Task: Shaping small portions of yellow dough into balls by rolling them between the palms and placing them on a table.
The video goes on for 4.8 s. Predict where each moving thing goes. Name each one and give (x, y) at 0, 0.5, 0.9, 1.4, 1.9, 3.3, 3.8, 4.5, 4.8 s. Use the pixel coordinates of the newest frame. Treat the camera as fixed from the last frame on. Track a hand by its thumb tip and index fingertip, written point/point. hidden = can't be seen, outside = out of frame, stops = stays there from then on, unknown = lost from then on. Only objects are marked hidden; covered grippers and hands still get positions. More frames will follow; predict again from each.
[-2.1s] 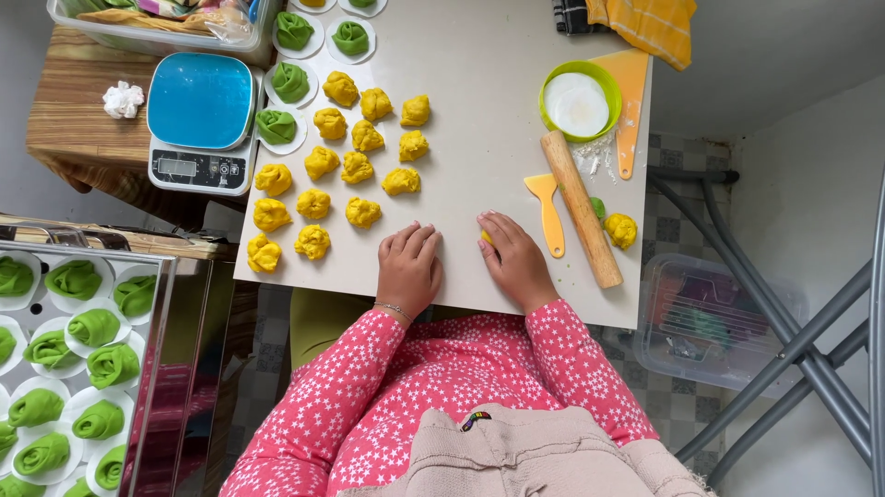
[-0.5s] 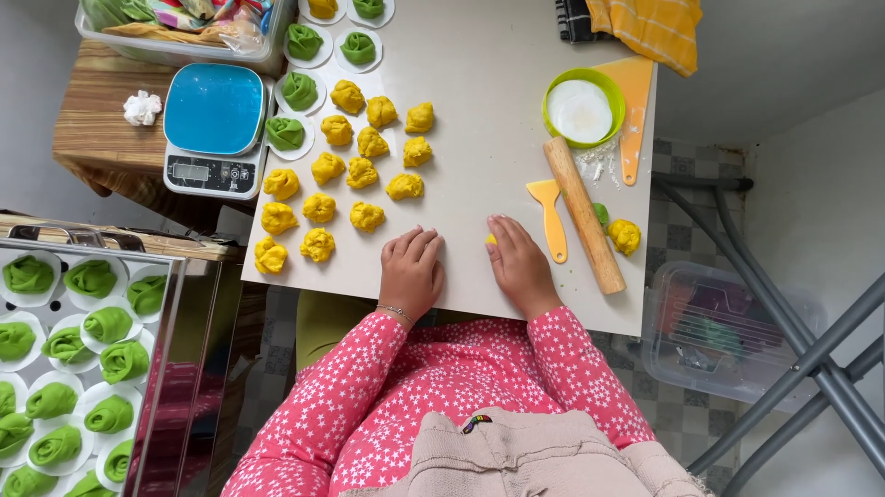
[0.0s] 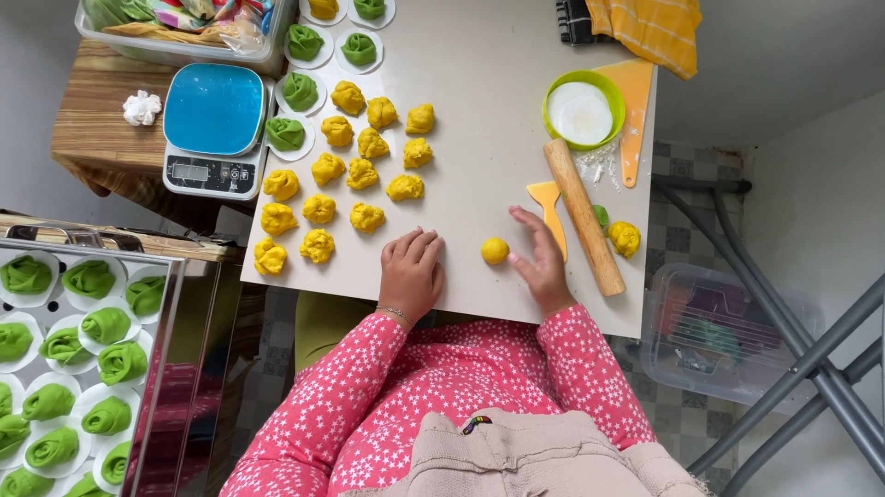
left hand: (433, 262)/(442, 242) (434, 261)/(442, 241) (433, 262)/(442, 242) (434, 261)/(442, 241) (481, 266)/(479, 228) (489, 260)/(484, 239) (488, 260)/(489, 234) (487, 259)/(488, 238) (480, 249)/(489, 234)
right hand: (512, 253)/(513, 214) (490, 261)/(494, 235) (481, 268)/(495, 226) (496, 262)/(495, 233) (490, 265)/(503, 230) (489, 263)/(502, 227) (488, 265)/(502, 225) (486, 268)/(499, 229) (484, 266)/(490, 235)

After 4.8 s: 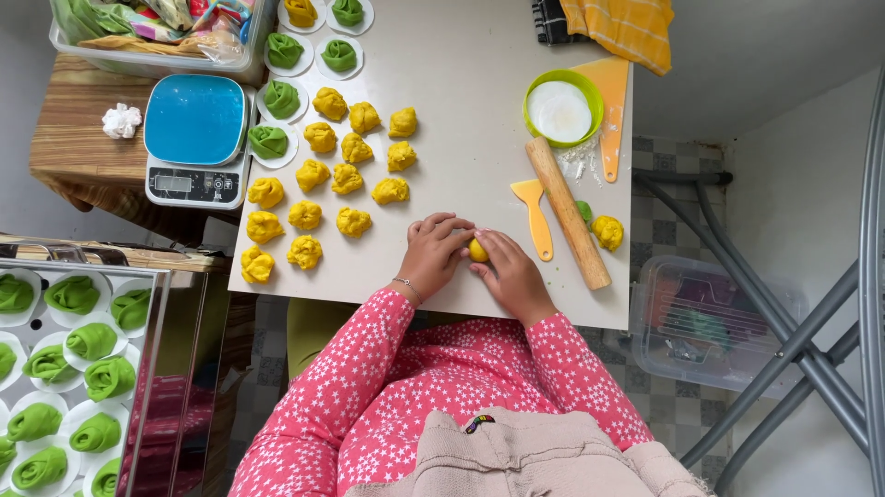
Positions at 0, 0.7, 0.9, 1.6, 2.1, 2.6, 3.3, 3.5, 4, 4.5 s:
left hand: (467, 249)/(475, 234) (446, 247)/(451, 219) stops
right hand: (471, 266)/(476, 235) (467, 257)/(466, 229) (466, 263)/(462, 239) (471, 261)/(476, 230) (471, 266)/(467, 239) (471, 273)/(466, 243) (468, 255)/(478, 224) (463, 260)/(463, 230) (466, 264)/(460, 234) (466, 268)/(457, 242)

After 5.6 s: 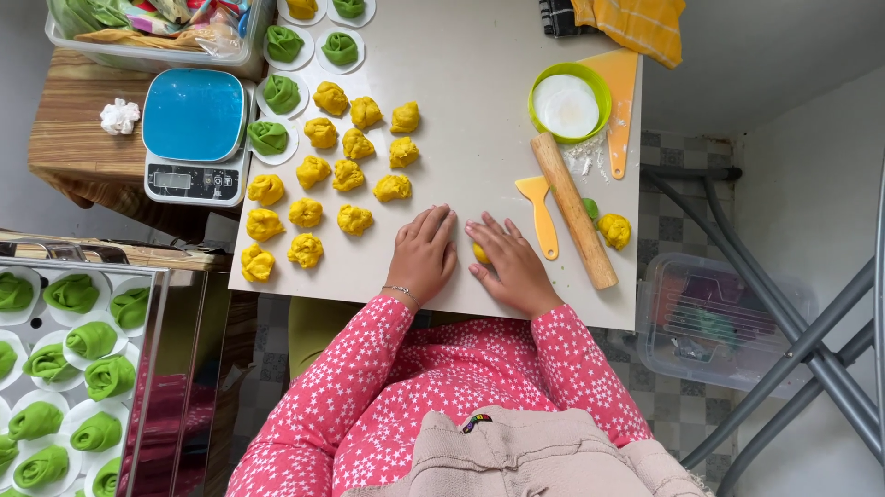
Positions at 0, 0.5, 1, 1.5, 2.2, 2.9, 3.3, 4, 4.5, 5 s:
right hand: (467, 265)/(463, 230) (473, 254)/(477, 223) (474, 260)/(480, 231) (481, 266)/(471, 239) (485, 263)/(487, 244) (473, 268)/(480, 231) (480, 258)/(481, 236) (476, 258)/(476, 231) (476, 257)/(477, 228) (479, 252)/(478, 228)

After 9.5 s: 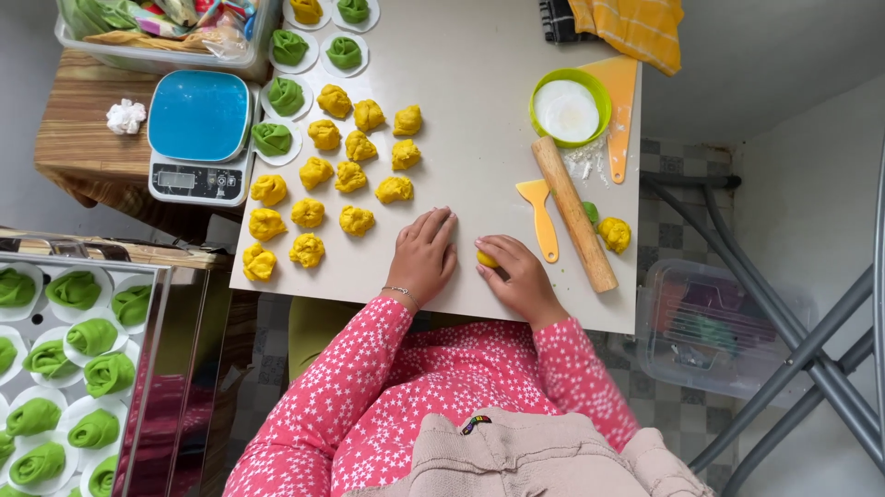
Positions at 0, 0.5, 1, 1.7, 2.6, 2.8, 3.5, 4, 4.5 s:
right hand: (480, 268)/(477, 243) (481, 264)/(476, 240) (476, 257)/(475, 234) (471, 272)/(464, 250) (473, 266)/(466, 242) (478, 260)/(476, 235) (472, 256)/(476, 226) stops

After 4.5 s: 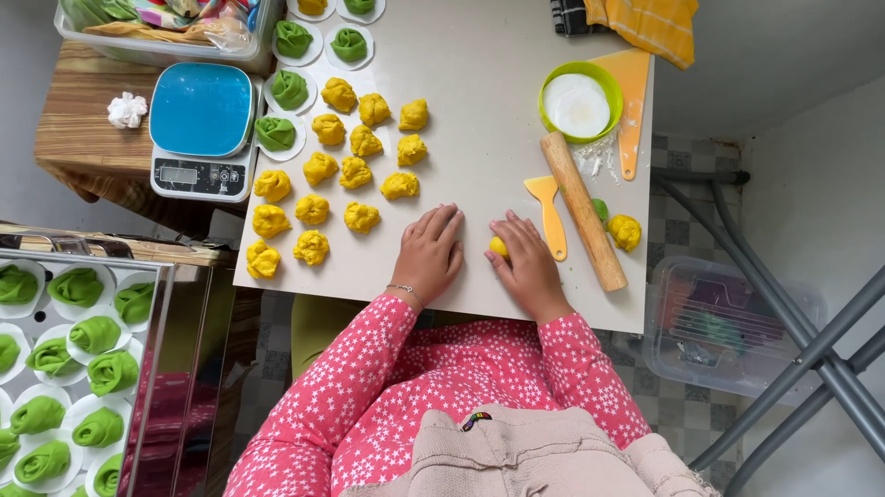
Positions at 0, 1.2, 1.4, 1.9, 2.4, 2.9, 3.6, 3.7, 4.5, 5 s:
smooth yellow dough ball: (499, 247) (495, 257) (499, 257) (501, 259) (503, 255) (505, 252) (505, 217) (507, 200) (504, 129) (504, 129)
left hand: (456, 246)/(461, 215) (456, 244)/(461, 214) (457, 245)/(462, 215) (457, 245)/(462, 215) (457, 245)/(461, 214) (457, 245)/(462, 215) (469, 229)/(482, 207) (476, 220)/(489, 199) (484, 193)/(494, 168) (451, 239)/(461, 229)
right hand: (486, 252)/(489, 226) (478, 267)/(476, 246) (483, 266)/(481, 248) (484, 264)/(483, 246) (486, 264)/(481, 260) (491, 262)/(495, 226) (490, 229)/(508, 198) (494, 210)/(511, 182) (508, 151)/(536, 117) (502, 190)/(500, 184)

